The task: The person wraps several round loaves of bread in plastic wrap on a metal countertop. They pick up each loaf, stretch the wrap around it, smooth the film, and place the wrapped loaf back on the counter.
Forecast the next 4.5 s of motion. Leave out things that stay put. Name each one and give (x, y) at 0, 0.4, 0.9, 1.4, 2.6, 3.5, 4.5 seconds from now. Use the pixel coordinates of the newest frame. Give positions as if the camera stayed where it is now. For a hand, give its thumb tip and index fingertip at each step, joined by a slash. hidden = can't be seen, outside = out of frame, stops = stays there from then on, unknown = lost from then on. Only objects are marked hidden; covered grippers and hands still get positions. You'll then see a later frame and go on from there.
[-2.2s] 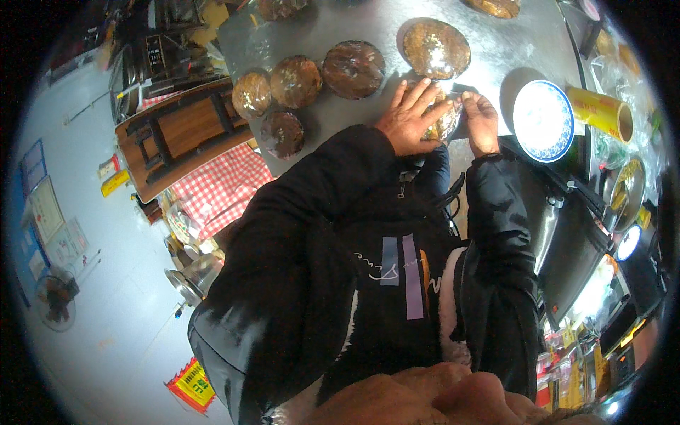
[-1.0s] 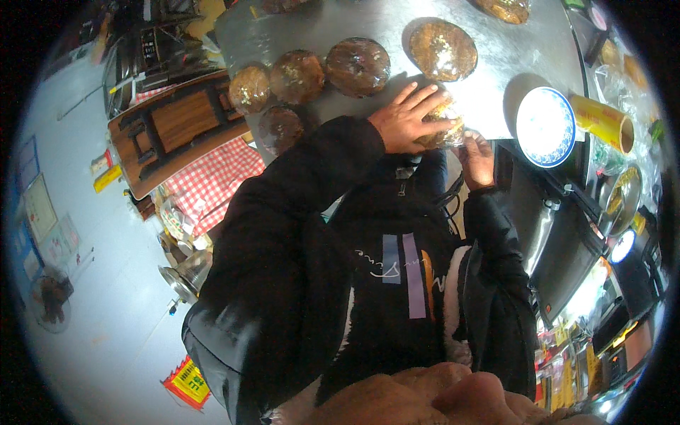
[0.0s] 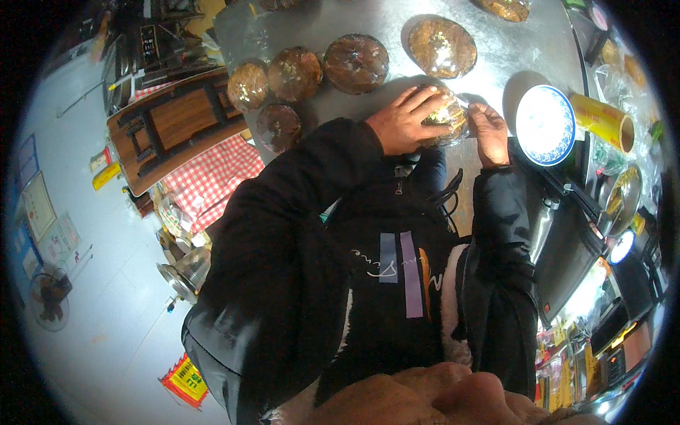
plastic-wrapped round golden-brown loaf: (441, 117) (441, 116) (432, 114) (433, 114) (432, 114) (429, 114) (426, 114)
left hand: (429, 136)/(451, 128) (426, 134)/(450, 128) (402, 133)/(407, 105) (402, 115)/(399, 112) (394, 100)/(393, 105) stops
right hand: (472, 108)/(469, 107) (470, 112)/(466, 108) (470, 117)/(465, 109) (471, 122)/(461, 114) (468, 125)/(458, 117) (465, 124)/(459, 117) (461, 125)/(453, 118)

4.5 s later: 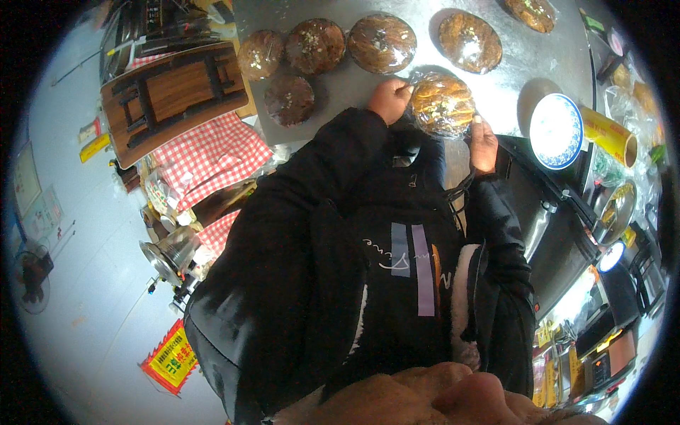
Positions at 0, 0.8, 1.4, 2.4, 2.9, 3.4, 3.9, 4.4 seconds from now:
left hand: (411, 88)/(410, 89) (410, 90)/(411, 92) (406, 105)/(406, 98) (410, 114)/(407, 103) (414, 107)/(412, 99) (404, 91)/(408, 93) (412, 89)/(407, 94) (411, 89)/(407, 94)
right hand: (477, 119)/(468, 112) (466, 140)/(462, 135) (463, 140)/(459, 135) (459, 133)/(455, 130) (456, 131)/(454, 129) (494, 108)/(480, 100) (483, 101)/(470, 95) (484, 120)/(476, 116)

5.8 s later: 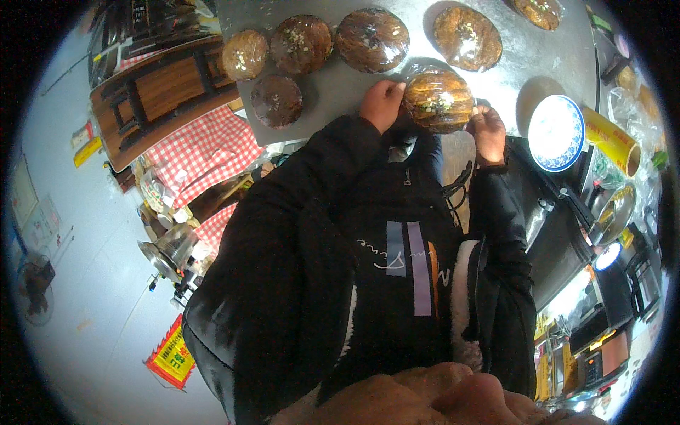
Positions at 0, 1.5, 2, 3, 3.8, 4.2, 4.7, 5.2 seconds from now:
left hand: (403, 85)/(396, 89) (419, 71)/(433, 69) (438, 73)/(451, 71) (430, 72)/(443, 72) (419, 73)/(427, 69) (423, 79)/(425, 66) (416, 70)/(431, 66) (413, 75)/(428, 70)
right hand: (473, 109)/(470, 111) (481, 93)/(463, 80) (484, 94)/(465, 79) (468, 133)/(463, 123) (473, 121)/(474, 112) (486, 136)/(490, 116) (488, 109)/(470, 88) (507, 113)/(487, 89)

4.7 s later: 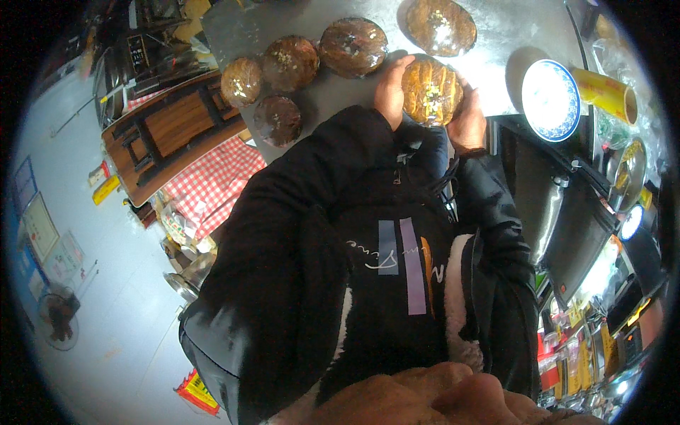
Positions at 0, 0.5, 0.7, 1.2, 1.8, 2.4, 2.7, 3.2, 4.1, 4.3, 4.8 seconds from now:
plastic-wrapped round golden-brown loaf: (431, 92) (434, 91) (438, 94) (440, 93) (446, 95) (444, 98) (444, 98) (422, 93) stops
left hand: (399, 66)/(413, 59) (398, 72)/(412, 65) (398, 77)/(412, 73) (415, 85)/(431, 83) (425, 66)/(428, 56) (410, 69)/(427, 67) (402, 75)/(424, 73) (394, 89)/(397, 77) (375, 97)/(386, 95) (369, 101)/(382, 97) (383, 87)/(393, 82)
right hand: (476, 89)/(455, 73) (496, 89)/(472, 71) (505, 111)/(497, 91) (485, 98)/(472, 80) (495, 107)/(482, 86) (490, 96)/(473, 79) (487, 92)/(470, 75) (464, 82)/(451, 68) (543, 28)/(534, 21) (543, 3)/(535, 1) outside

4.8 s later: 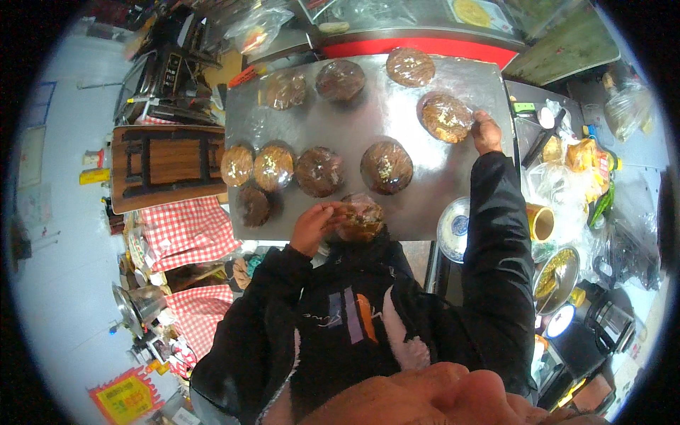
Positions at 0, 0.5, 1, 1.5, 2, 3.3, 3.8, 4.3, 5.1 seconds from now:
left hand: (329, 208)/(338, 205) (425, 118)/(431, 107) (471, 114)/(474, 111) (426, 136)/(434, 134) (425, 127)/(421, 129) (423, 124)/(420, 127) (429, 111)/(427, 116) (436, 102)/(433, 113) (427, 100)/(421, 108)
right hand: (477, 111)/(475, 108) (475, 114)/(476, 109) (468, 134)/(468, 126) (468, 152)/(467, 145) (463, 146)/(463, 144) (468, 146)/(467, 147) (470, 143)/(468, 142) (473, 135)/(468, 135) (472, 135)/(467, 135)

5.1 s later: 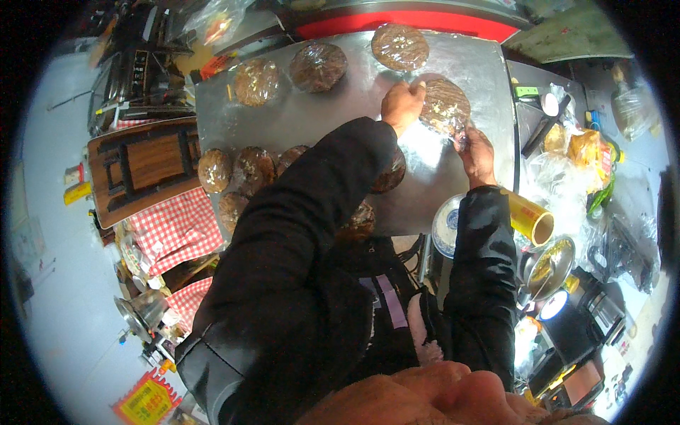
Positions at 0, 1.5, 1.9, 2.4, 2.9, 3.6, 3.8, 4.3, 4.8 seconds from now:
plastic-wrapped round ridged brown loaf: (443, 105) (440, 105) (440, 106) (439, 106) (438, 106) (438, 105) (440, 103) (443, 109) (456, 157)
left hand: (419, 87)/(411, 95) (415, 95)/(407, 94) (414, 94)/(404, 97) (407, 123)/(408, 119) (413, 114)/(408, 108) (409, 86)/(419, 106) (398, 75)/(405, 90) (422, 83)/(429, 87) (423, 129)/(442, 133)
right hand: (470, 125)/(463, 124) (465, 133)/(462, 132) (460, 134)/(459, 133) (450, 140)/(452, 136) (450, 132)/(454, 124) (470, 121)/(453, 122) (482, 122)/(467, 120) (480, 118)/(459, 107) (512, 166)/(475, 139)

